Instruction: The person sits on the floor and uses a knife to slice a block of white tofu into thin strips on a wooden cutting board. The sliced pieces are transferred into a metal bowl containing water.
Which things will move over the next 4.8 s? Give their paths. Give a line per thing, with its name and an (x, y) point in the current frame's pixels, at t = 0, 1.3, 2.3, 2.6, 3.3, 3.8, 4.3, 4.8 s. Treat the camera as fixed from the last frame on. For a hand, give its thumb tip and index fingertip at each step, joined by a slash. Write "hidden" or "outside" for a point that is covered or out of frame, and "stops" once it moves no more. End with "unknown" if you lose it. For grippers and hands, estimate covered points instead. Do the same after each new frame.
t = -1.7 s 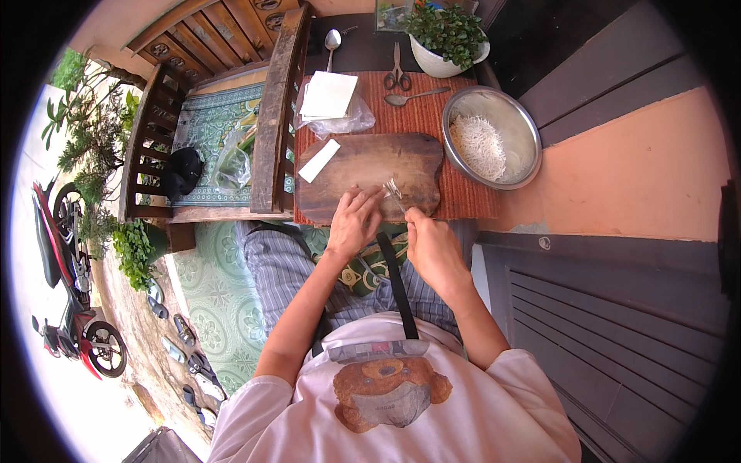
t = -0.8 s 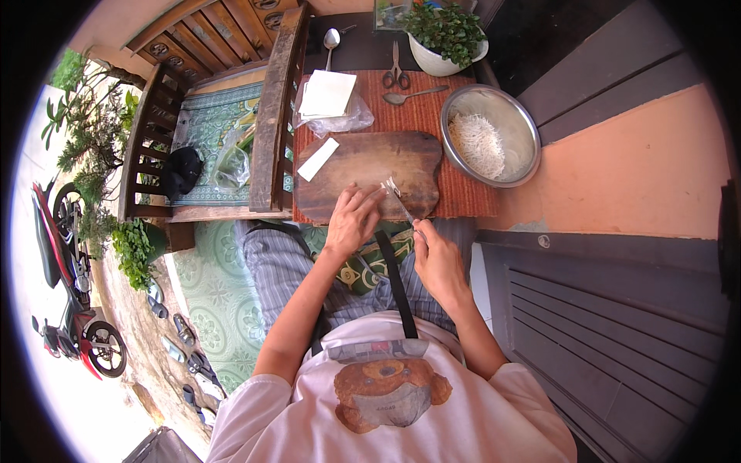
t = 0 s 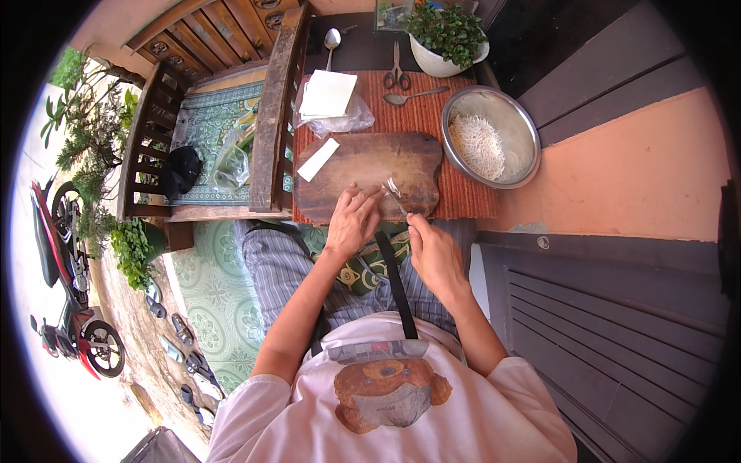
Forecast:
right hand: (412, 229)/(411, 219) (418, 238)/(417, 229) (410, 228)/(409, 222) (410, 226)/(408, 221) (417, 240)/(415, 234) (413, 232)/(413, 222) (409, 230)/(408, 221) (412, 234)/(407, 217)

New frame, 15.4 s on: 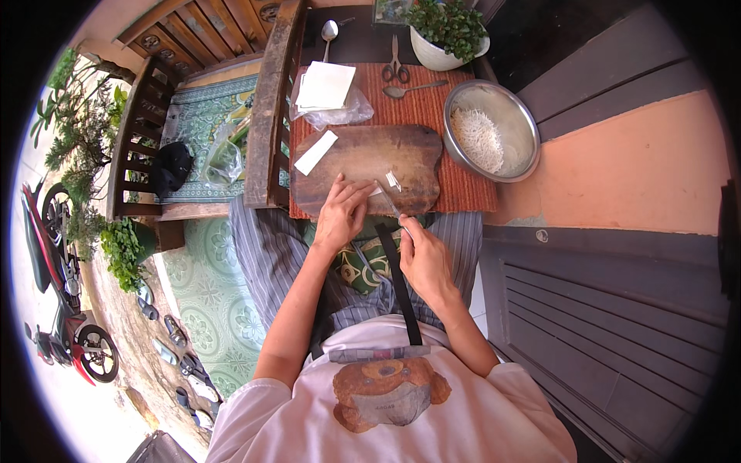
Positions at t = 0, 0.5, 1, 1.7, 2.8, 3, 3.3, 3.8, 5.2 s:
right hand: (403, 233)/(402, 217) (398, 235)/(397, 221) (398, 236)/(396, 226) (402, 247)/(400, 236) (399, 234)/(400, 219) (399, 235)/(399, 222) (395, 235)/(395, 222) (400, 247)/(399, 236) (395, 233)/(395, 222)

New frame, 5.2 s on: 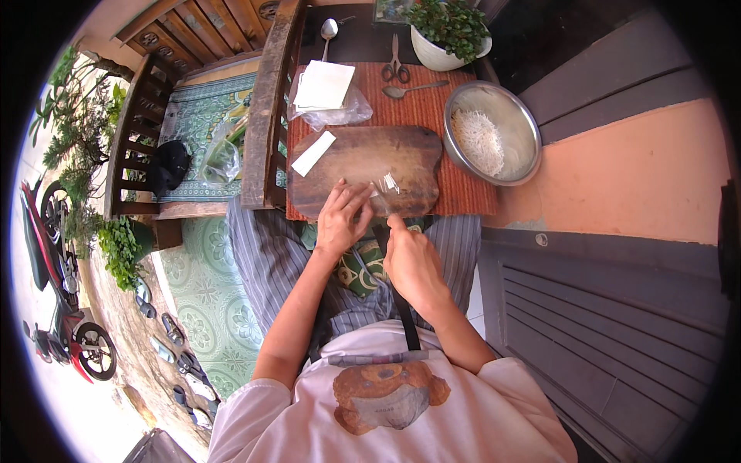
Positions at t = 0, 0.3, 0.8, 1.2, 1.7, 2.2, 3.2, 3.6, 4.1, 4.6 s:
small kitchen knife: (387, 207) (386, 205) (391, 224) (398, 215) (392, 212) (389, 207) (397, 221) (392, 213) stops
right hand: (393, 236)/(393, 225) (394, 233)/(394, 223) (398, 251)/(398, 240) (405, 237)/(404, 225) (400, 235)/(399, 218) (396, 231)/(395, 222) (405, 243)/(404, 229) (399, 236)/(399, 220) (394, 236)/(395, 221) (396, 235)/(396, 226)

